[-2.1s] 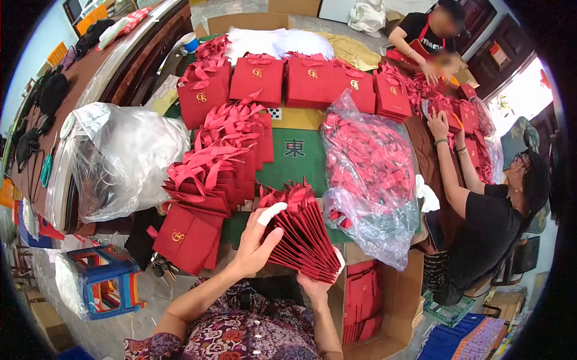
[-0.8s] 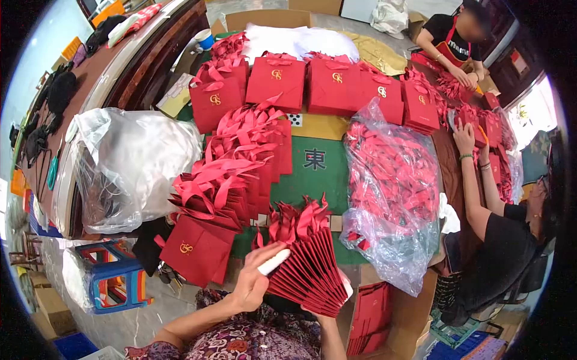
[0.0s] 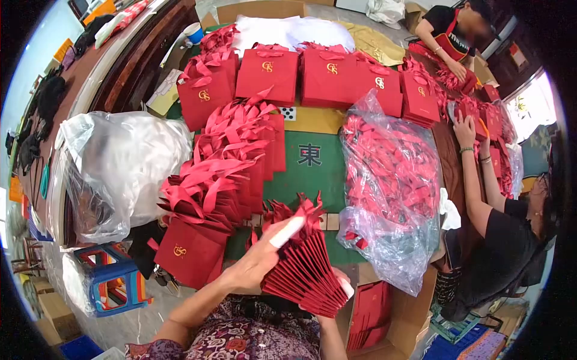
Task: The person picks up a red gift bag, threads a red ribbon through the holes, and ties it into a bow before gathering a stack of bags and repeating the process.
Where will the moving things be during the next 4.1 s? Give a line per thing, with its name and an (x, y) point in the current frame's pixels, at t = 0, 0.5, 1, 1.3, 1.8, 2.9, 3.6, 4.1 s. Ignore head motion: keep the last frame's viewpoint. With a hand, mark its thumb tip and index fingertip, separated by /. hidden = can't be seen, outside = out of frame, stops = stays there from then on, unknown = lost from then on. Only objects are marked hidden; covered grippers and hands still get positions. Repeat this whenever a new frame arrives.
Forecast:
stack of folded red gift bags: (303, 265) (305, 263) (309, 264) (306, 262) (321, 251) (298, 268) (299, 277) (301, 271)
left hand: (280, 258)/(298, 223) (289, 260)/(300, 229) (295, 265)/(305, 229) (291, 259)/(303, 233) (251, 267)/(250, 247) (302, 280)/(304, 239) (299, 284)/(296, 255) (288, 264)/(286, 246)
right hand: (332, 287)/(329, 275) (318, 287)/(320, 270) (320, 287)/(322, 266) (304, 288)/(322, 264) (335, 269)/(362, 259) (292, 289)/(322, 274) (282, 299)/(333, 281) (291, 288)/(328, 276)

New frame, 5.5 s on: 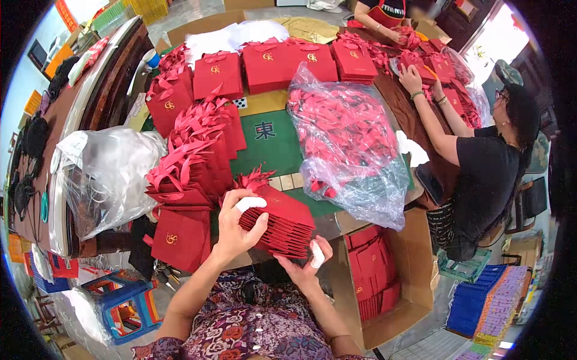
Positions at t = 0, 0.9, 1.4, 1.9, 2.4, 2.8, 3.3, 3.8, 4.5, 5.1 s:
stack of folded red gift bags: (278, 220) (266, 220) (257, 207) (251, 233) (260, 233) (261, 242) (261, 236) (309, 175) (353, 79) (371, 79)
left hand: (262, 214)/(261, 203) (259, 202)/(256, 191) (242, 241)/(225, 208) (242, 215)/(239, 209) (247, 224)/(238, 210) (243, 225)/(237, 212) (250, 220)/(244, 203) (295, 156)/(286, 137) (330, 65)/(328, 59) (359, 78)/(342, 74)
right hand: (274, 255)/(312, 242) (275, 248)/(295, 217) (286, 228)/(291, 219) (266, 276)/(261, 253) (277, 195)/(271, 200) (281, 205)/(282, 193) (289, 203)/(294, 192) (330, 134)/(331, 127) (411, 97)/(375, 93) (384, 96)/(388, 87)

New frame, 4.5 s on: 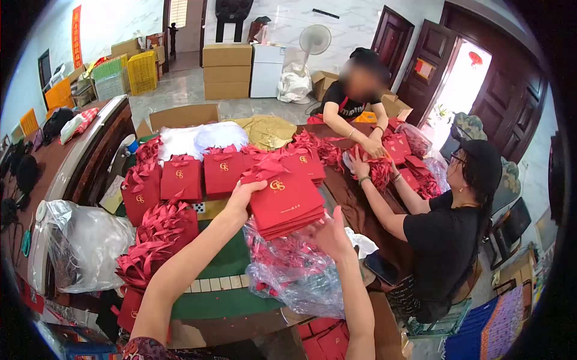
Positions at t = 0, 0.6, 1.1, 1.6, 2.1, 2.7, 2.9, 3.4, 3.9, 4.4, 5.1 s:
stack of folded red gift bags: (283, 198) (299, 196) (340, 176) (354, 164) (346, 195) (346, 197) (347, 197) (347, 196) (337, 201) stops
left hand: (266, 184)/(266, 176) (293, 193)/(281, 188) (300, 204)/(284, 184) (271, 222)/(269, 206) (272, 237)/(271, 222) (267, 258)/(267, 243) (261, 261)/(263, 246) (233, 299)/(238, 286) (130, 301)/(118, 290) (142, 291)/(121, 272) (147, 270)/(125, 254)
right hand: (338, 205)/(309, 203) (315, 207)/(322, 196) (353, 185)/(354, 180) (361, 173)/(364, 170) (355, 201)/(358, 199) (354, 202)/(357, 211) (355, 200)/(357, 209) (359, 204)/(366, 210) (214, 297)/(217, 278) (161, 289)/(184, 265) (171, 272)/(188, 255)

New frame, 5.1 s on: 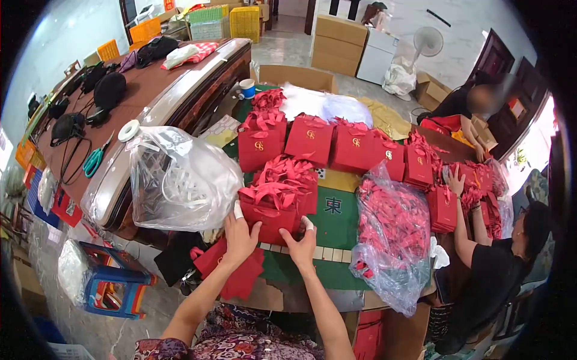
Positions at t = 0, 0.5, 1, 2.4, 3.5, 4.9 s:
red gift bag with gold logo: (224, 265) (224, 265) (231, 263) (281, 303) (260, 295) (290, 293)
red gift bag with ribbon handles: hidden hidden (261, 230) (261, 230) (329, 240) (258, 224)
left hand: (258, 222)/(236, 201) (253, 232)/(227, 207) (214, 267)/(207, 251) (268, 298)/(258, 273) (242, 302)/(234, 279) (274, 292)/(273, 273)
right hand: (282, 230)/(304, 217) (280, 233)/(305, 218) (266, 270)/(274, 259) (332, 287)/(340, 273) (369, 243)/(366, 236) (363, 280)/(377, 274)

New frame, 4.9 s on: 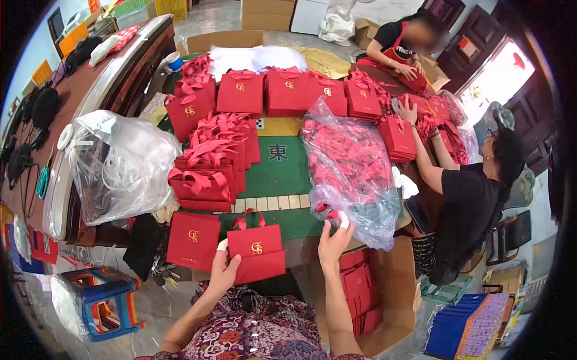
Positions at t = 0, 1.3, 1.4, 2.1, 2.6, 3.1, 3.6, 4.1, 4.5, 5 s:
red gift bag with gold logo: (256, 253) (262, 242) (262, 242) (263, 243) (266, 247) (266, 249) (264, 252) (260, 254) (265, 251) (263, 241)
red ribbon: (330, 215) (284, 242) (284, 243) (286, 254) (287, 257) (276, 240) (274, 237) (279, 243) (276, 233) (278, 241)
left hand: (239, 256)/(232, 236) (271, 255)/(270, 238) (273, 256)/(272, 239) (258, 232)/(259, 217) (262, 237)/(262, 223) (265, 240)/(267, 233) (271, 242)/(267, 232) (271, 248)/(274, 244) (270, 238)/(270, 233) (261, 226)/(259, 214)
right hand: (328, 222)/(341, 213) (303, 250)/(306, 248) (299, 245)/(305, 244) (302, 252)/(302, 247) (282, 237)/(284, 234) (276, 236)/(280, 233) (283, 232)/(283, 228) (278, 240)/(279, 239) (287, 213)/(290, 213) (290, 264)/(297, 259)

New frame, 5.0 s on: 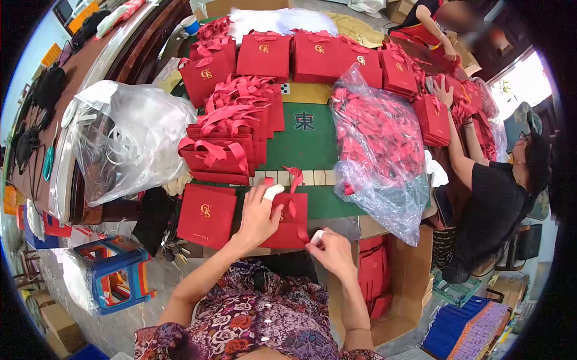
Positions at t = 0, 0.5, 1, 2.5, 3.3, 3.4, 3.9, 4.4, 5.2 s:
red gift bag with gold logo: (281, 221) (274, 218) (274, 218) (279, 226) (281, 226) (281, 227) (284, 226) (287, 224) (285, 236)
red ribbon: (298, 220) (290, 223) (284, 216) (286, 196) (285, 197) (285, 197) (289, 196) (289, 195) (289, 215)
left hand: (281, 204)/(279, 191) (280, 247)/(284, 240) (265, 236)/(261, 232) (258, 215)/(261, 209) (261, 216)/(264, 211) (262, 217)/(263, 212) (263, 218)/(267, 212) (264, 218)/(266, 209) (269, 229)/(270, 223)
right hand: (308, 247)/(316, 242) (303, 212)/(303, 216) (268, 235)/(270, 223) (276, 220)/(278, 216) (269, 222)/(272, 218) (269, 224)/(273, 219) (273, 222)/(277, 218) (274, 221)/(278, 215) (278, 218)/(285, 217)

